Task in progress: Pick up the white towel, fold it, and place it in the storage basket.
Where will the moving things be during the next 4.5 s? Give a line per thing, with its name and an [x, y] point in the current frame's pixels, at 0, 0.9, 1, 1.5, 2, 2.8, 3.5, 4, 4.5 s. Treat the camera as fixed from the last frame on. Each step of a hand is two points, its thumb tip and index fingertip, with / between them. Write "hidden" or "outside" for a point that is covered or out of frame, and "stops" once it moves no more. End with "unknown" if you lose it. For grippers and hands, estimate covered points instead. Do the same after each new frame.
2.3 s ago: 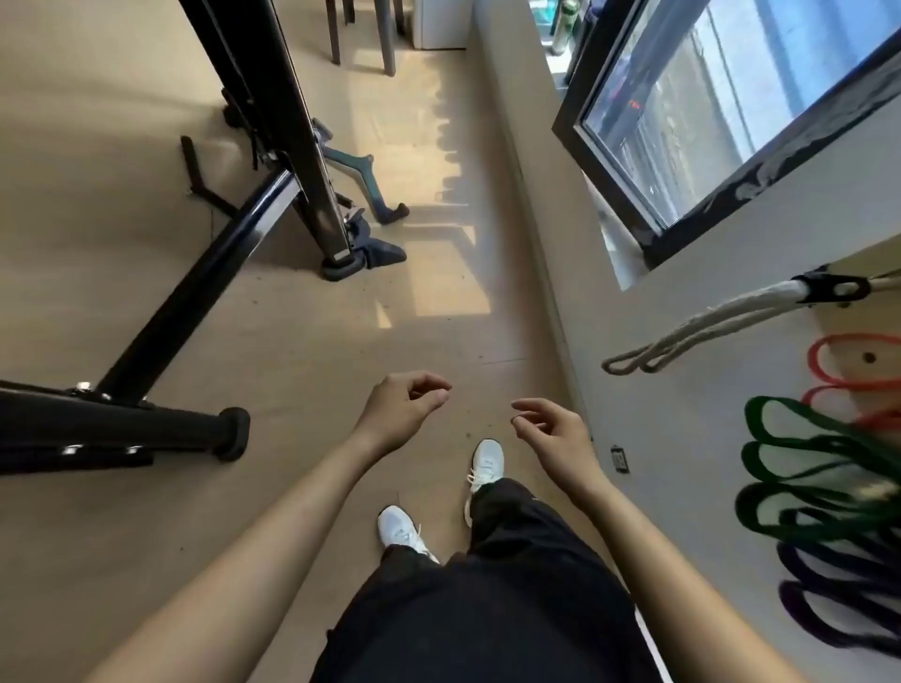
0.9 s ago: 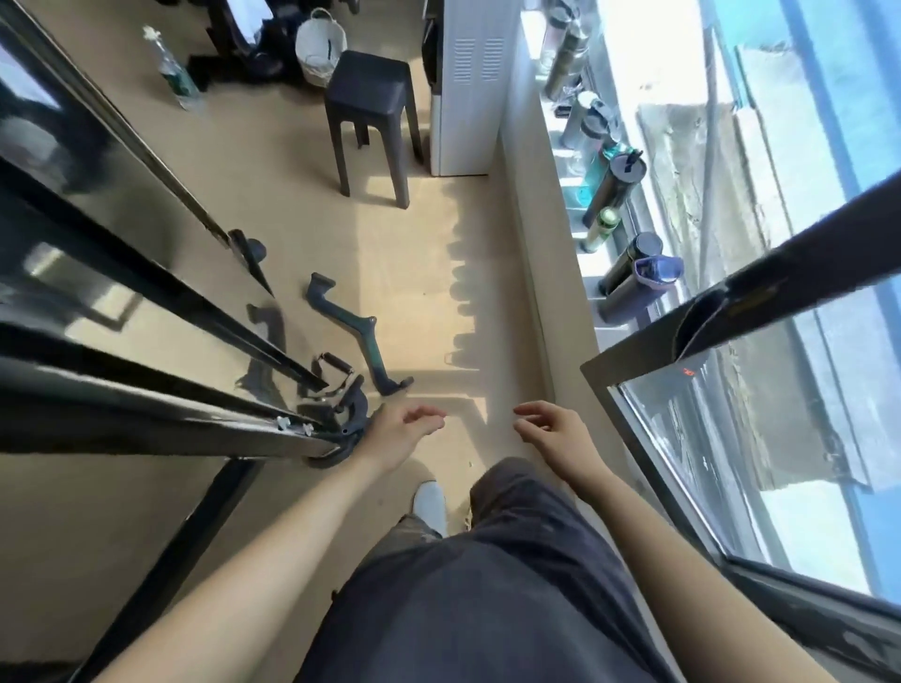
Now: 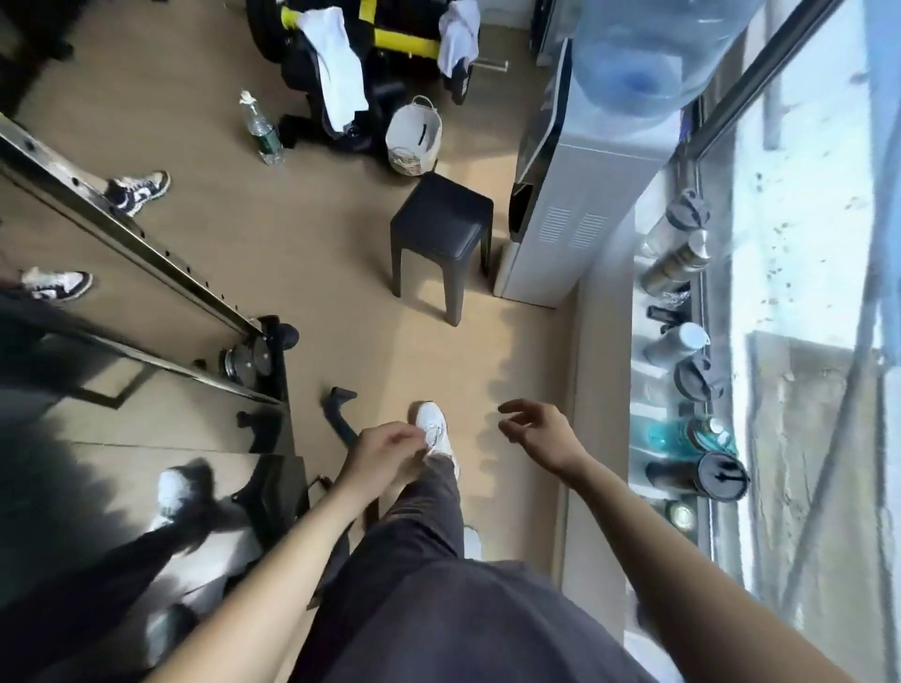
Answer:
white towel: [459, 35] [459, 35] [459, 35] [459, 35] [459, 35] [462, 29] outside [408, 75] [402, 97]
left hand: [422, 441]/[429, 439] [325, 132]/[330, 143] [322, 113]/[326, 117] [314, 30]/[320, 47] outside/[373, 0] [456, 7]/[453, 11] outside [389, 44]/[392, 45] [373, 60]/[376, 62]
right hand: [501, 426]/[498, 415] [383, 138]/[379, 138] [377, 117]/[374, 122] [354, 45]/[356, 51] outside/[400, 1] [465, 21]/[466, 15] outside [424, 51]/[436, 47] [446, 99]/[449, 97]

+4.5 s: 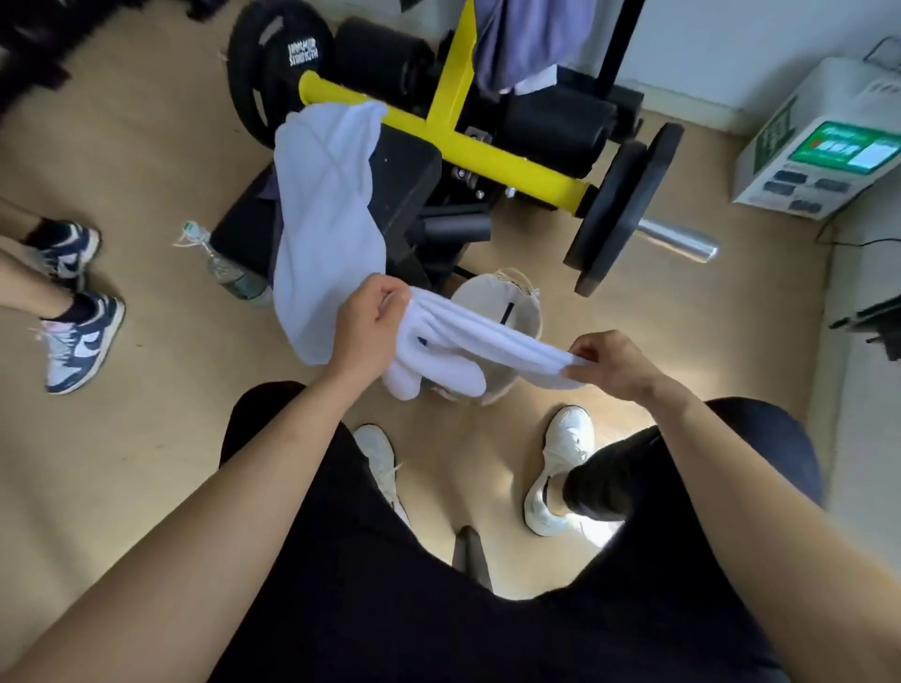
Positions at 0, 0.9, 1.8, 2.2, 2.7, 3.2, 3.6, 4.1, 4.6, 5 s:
white towel: [465, 342] [467, 371] [487, 310] [486, 307] [474, 320] [481, 343] [475, 343] [471, 328] [466, 298] [489, 304]
left hand: [398, 294]/[406, 297] [478, 314]/[482, 311] [423, 314]/[412, 313] [419, 273]/[423, 272] [459, 290]/[468, 277] [470, 301]/[478, 291] [470, 305]/[475, 294] [401, 276]/[409, 270] [358, 266]/[362, 262] [391, 272]/[397, 267]
right hand: [568, 374]/[577, 376] [492, 320]/[479, 306] [575, 268]/[573, 273] [573, 279]/[569, 284] [521, 300]/[510, 278] [487, 303]/[491, 301] [481, 305]/[490, 310] [538, 320]/[543, 310] [584, 262]/[578, 257] [615, 259]/[608, 256]

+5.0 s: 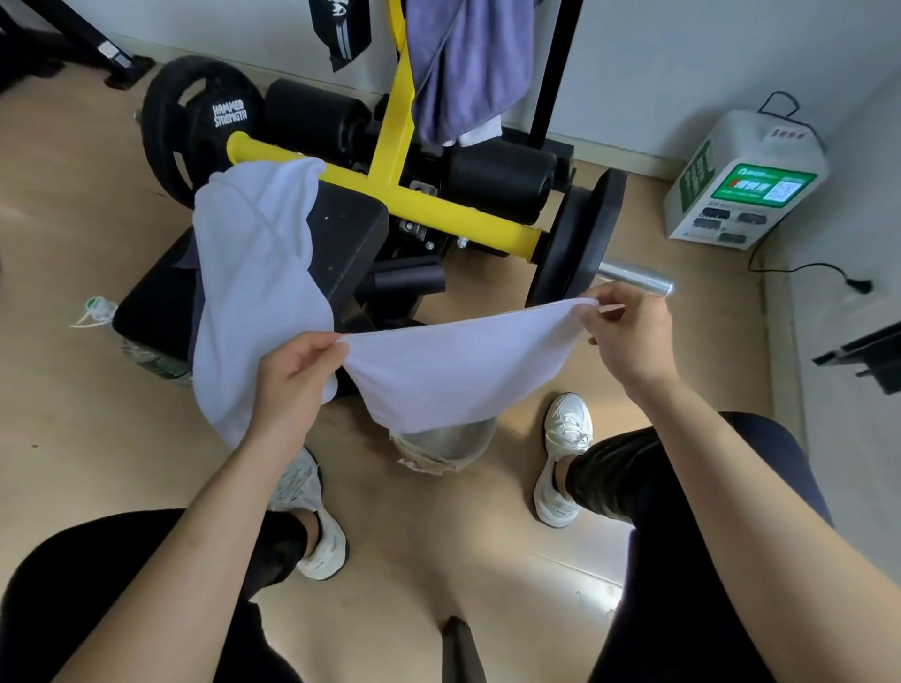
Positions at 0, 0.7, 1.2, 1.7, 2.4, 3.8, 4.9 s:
white towel: [458, 369] [458, 374] [447, 407] [428, 374] [421, 362] [410, 367] [435, 372]
left hand: [339, 345]/[347, 337] [377, 347]/[379, 345] [446, 376]/[444, 369] [402, 361]/[406, 352] [345, 338]/[350, 328] [299, 320]/[306, 333] [441, 365]/[415, 348]
right hand: [588, 309]/[581, 306] [531, 326]/[534, 334] [466, 379]/[457, 370] [478, 357]/[491, 311] [463, 345]/[462, 326] [517, 364]/[515, 362] [462, 369]/[436, 349]

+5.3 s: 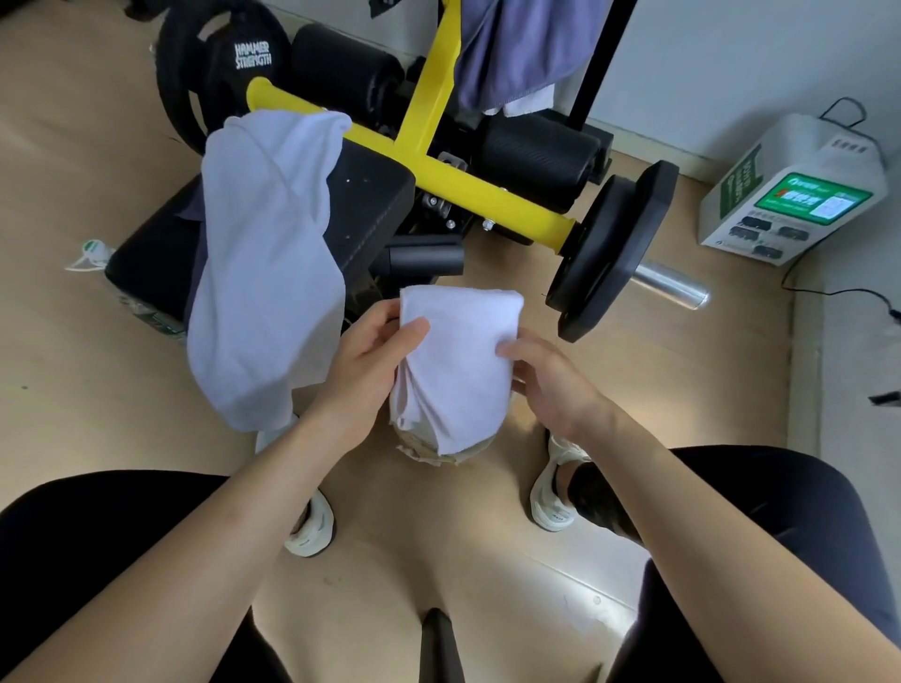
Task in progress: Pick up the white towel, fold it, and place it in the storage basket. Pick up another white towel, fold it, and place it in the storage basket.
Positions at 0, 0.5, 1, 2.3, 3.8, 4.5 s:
white towel: [455, 366] [460, 355] [450, 367] [473, 367] stops
left hand: [423, 324]/[425, 310] [433, 368]/[417, 302] [442, 376]/[430, 312] [474, 368]/[452, 341] [499, 373]/[473, 344] [442, 322]/[446, 323]
right hand: [492, 349]/[480, 331] [494, 356]/[507, 285] [460, 390]/[472, 332] [506, 376]/[503, 337] [511, 379]/[508, 344] [467, 310]/[461, 312]

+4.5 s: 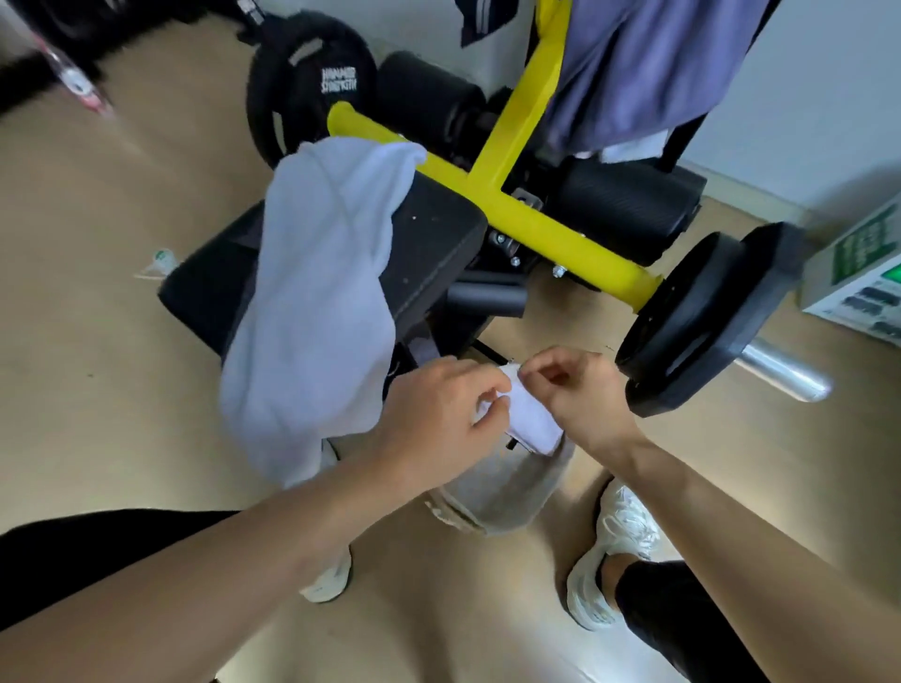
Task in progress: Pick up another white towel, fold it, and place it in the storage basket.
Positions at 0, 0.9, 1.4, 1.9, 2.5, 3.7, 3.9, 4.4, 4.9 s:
white towel: [317, 303] [311, 270] [495, 253] [533, 472] [509, 420] [531, 465] [519, 433] [499, 402] [520, 448]
left hand: [498, 396]/[502, 394] [306, 315]/[310, 273] [338, 326]/[317, 297] [531, 428]/[522, 393] [516, 370]/[485, 399] [504, 373]/[509, 392] [471, 337]/[484, 358] [407, 317]/[420, 324] [513, 401]/[523, 389]
right hand: [527, 376]/[521, 379] [360, 303]/[360, 304] [505, 215]/[522, 220] [577, 381]/[545, 377] [538, 422]/[547, 405] [574, 423]/[570, 396] [588, 433]/[591, 429] [670, 431]/[675, 430] [555, 417]/[558, 371]

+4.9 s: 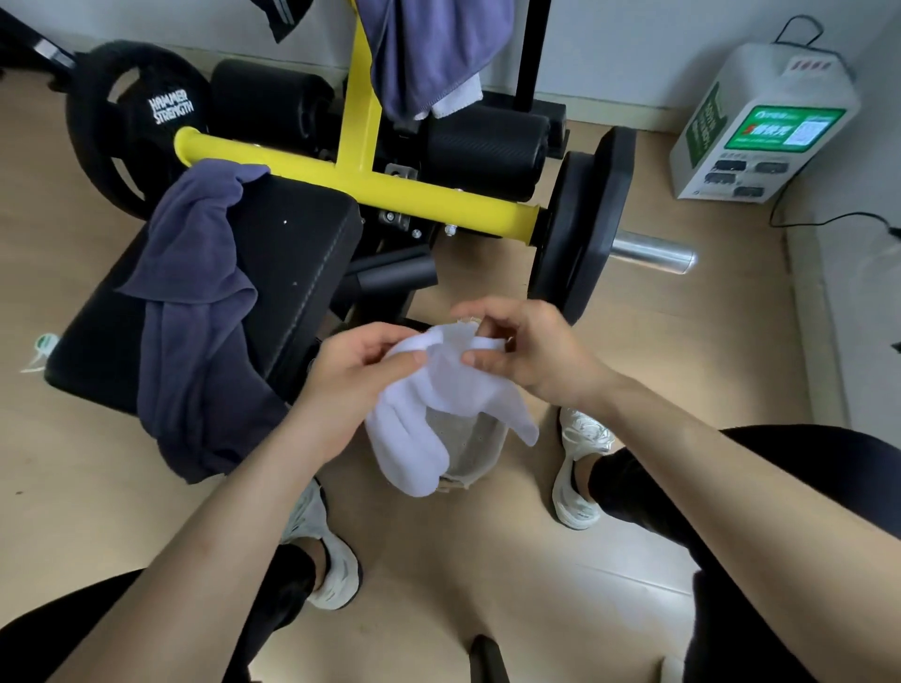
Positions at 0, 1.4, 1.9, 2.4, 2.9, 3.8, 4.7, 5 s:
white towel: [439, 394] [419, 401] [423, 360] [411, 392] [451, 386] [389, 353] [433, 338] [441, 330]
left hand: [419, 357]/[427, 344] [410, 358]/[427, 351] [363, 335]/[376, 332] [391, 333]/[403, 325] [412, 352]/[427, 340] [290, 299]/[299, 300] [302, 319]/[308, 322] [309, 316]/[319, 318]
right hand: [464, 359]/[455, 319] [436, 370]/[415, 343] [465, 320]/[466, 315] [450, 331]/[443, 318] [432, 344]/[429, 339] [488, 376]/[494, 377] [569, 281]/[556, 278] [553, 266]/[557, 278]

